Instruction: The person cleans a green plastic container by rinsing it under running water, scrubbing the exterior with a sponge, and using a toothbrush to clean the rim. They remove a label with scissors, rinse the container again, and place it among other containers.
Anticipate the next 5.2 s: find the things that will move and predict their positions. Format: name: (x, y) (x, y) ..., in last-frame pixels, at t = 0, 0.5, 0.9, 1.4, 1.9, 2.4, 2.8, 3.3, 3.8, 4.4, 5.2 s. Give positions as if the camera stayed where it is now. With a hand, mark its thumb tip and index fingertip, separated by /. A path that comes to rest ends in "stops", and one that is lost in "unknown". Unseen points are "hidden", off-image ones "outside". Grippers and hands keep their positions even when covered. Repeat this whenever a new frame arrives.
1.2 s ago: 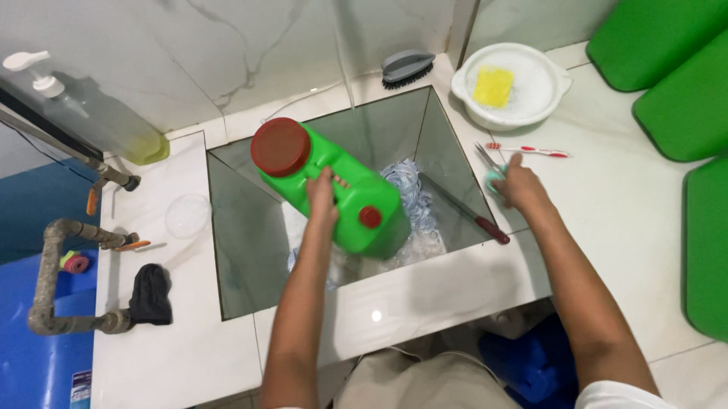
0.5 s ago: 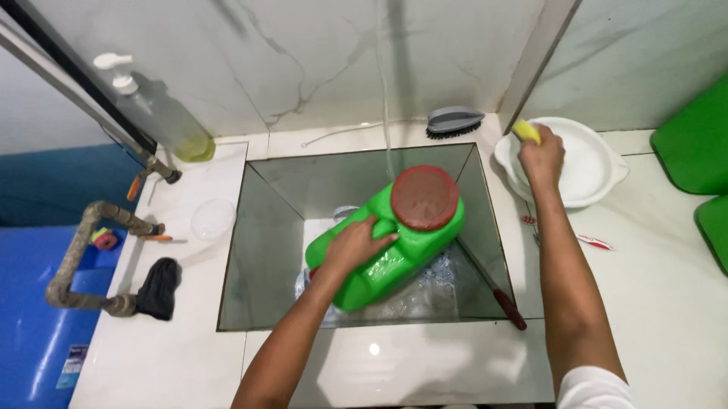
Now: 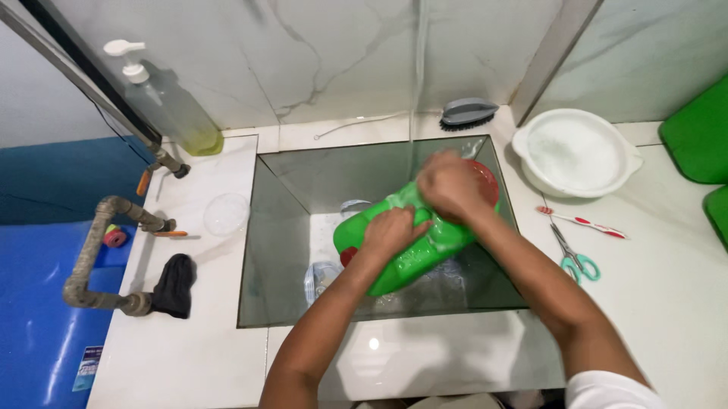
green plastic jug with red caps: (412, 236) (382, 237) (373, 223) (351, 244) (344, 250) (362, 239) (352, 242) (356, 250) (348, 250) (346, 250) (373, 237)
yellow sponge: (481, 139) (426, 156) (405, 178) (381, 204) (398, 203) (361, 164) (371, 184) (399, 200) (423, 213) (402, 250) (402, 204)
left hand: (429, 225)/(408, 218) (386, 232)/(365, 227) (353, 209)/(339, 219) (311, 231)/(299, 240) (292, 237)/(281, 250) (311, 231)/(310, 233) (327, 210)/(303, 184) (341, 220)/(326, 211) (320, 225)/(309, 219) (302, 210)/(295, 219) (354, 200)/(348, 196)
right hand: (425, 171)/(433, 169) (428, 156)/(427, 163) (352, 251)/(346, 236) (382, 219)/(379, 208) (387, 203)/(393, 196) (369, 166)/(361, 171) (360, 198)/(363, 188) (356, 173)/(359, 177) (413, 214)/(418, 209) (388, 249)/(400, 246) (405, 224)/(401, 212)

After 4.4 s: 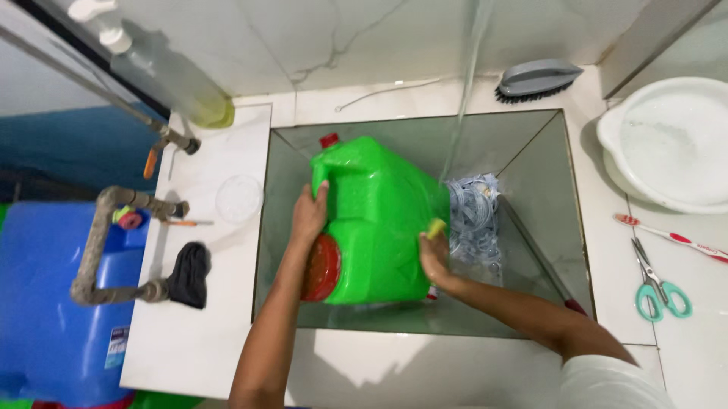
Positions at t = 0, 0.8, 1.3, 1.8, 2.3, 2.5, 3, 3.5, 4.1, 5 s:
green plastic jug with red caps: (373, 225) (404, 216) (437, 211) (426, 215) (402, 207) (404, 205) (423, 204) (458, 204) (448, 201) (442, 209)
yellow sponge: (436, 229) (440, 186) (485, 184) (501, 148) (638, 111) (662, 153) stops
left hand: (325, 181)/(318, 188) (383, 173)/(377, 168) (455, 177)/(440, 187) (429, 200)/(403, 197) (372, 172)/(357, 187) (385, 168)/(368, 182) (408, 155)/(409, 157) (487, 153)/(475, 129) (455, 137)/(459, 126) (458, 192)/(443, 174)
right hand: (421, 224)/(434, 219) (441, 203)/(438, 186) (493, 177)/(493, 154) (506, 141)/(497, 137) (633, 120)/(640, 97) (574, 102)/(570, 80) (462, 92)/(451, 102) (467, 80)/(450, 91) (462, 92)/(452, 109) (448, 126)/(486, 95)

